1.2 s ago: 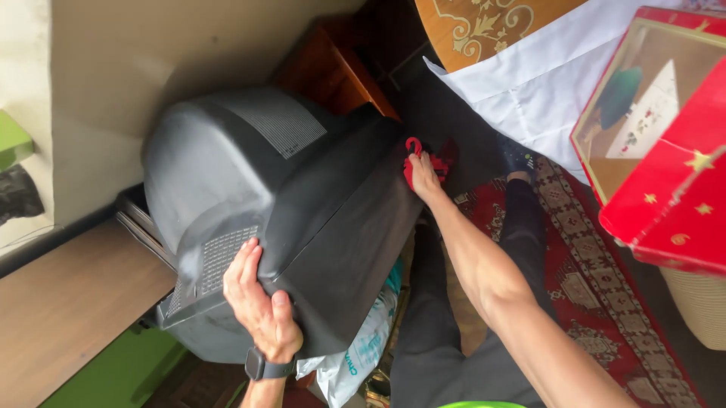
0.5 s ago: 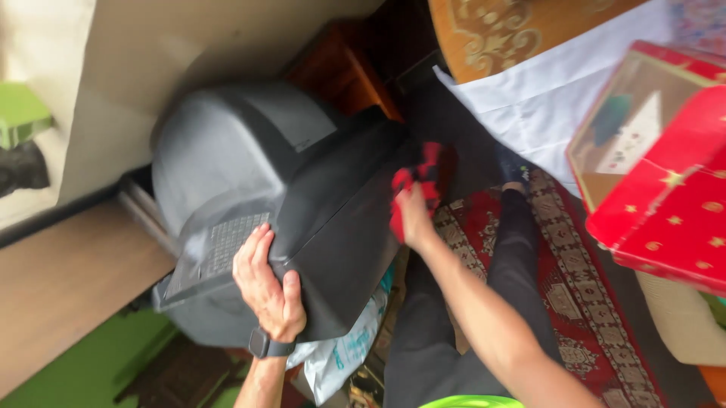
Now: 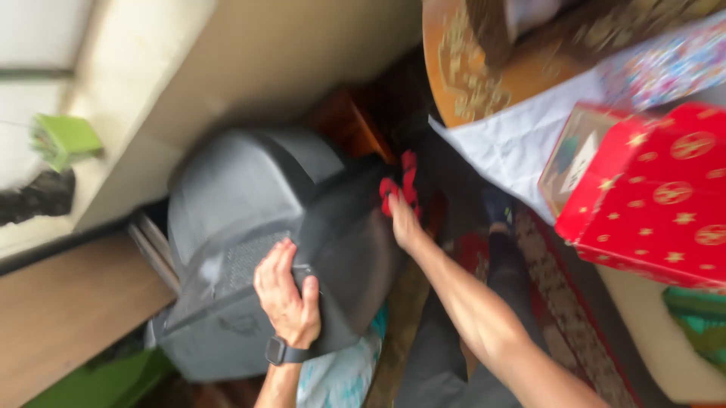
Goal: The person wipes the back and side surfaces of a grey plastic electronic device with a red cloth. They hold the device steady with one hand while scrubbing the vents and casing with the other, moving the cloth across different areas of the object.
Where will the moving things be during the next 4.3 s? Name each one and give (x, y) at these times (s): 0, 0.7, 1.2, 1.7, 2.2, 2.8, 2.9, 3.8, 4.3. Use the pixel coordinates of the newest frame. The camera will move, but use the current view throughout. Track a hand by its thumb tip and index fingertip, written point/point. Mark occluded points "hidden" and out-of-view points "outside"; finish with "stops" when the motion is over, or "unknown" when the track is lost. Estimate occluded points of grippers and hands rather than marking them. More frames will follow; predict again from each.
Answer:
red and black cloth: (399, 188) (393, 360) (395, 309) (322, 184) (403, 170) (387, 159) (375, 156) (298, 143) (278, 232)
left hand: (309, 277)/(293, 248) (399, 374)/(400, 335) outside/(392, 387) (282, 177)/(258, 162) (286, 173)/(255, 163) (284, 172)/(254, 164) (284, 172)/(255, 164) (291, 169)/(264, 162) (303, 275)/(282, 254)
right hand: (394, 196)/(389, 183) (414, 340)/(373, 339) (449, 285)/(439, 274) (304, 217)/(307, 193) (380, 167)/(390, 165) (382, 154)/(386, 156) (376, 150)/(377, 153) (296, 140)/(294, 142) (268, 198)/(258, 207)

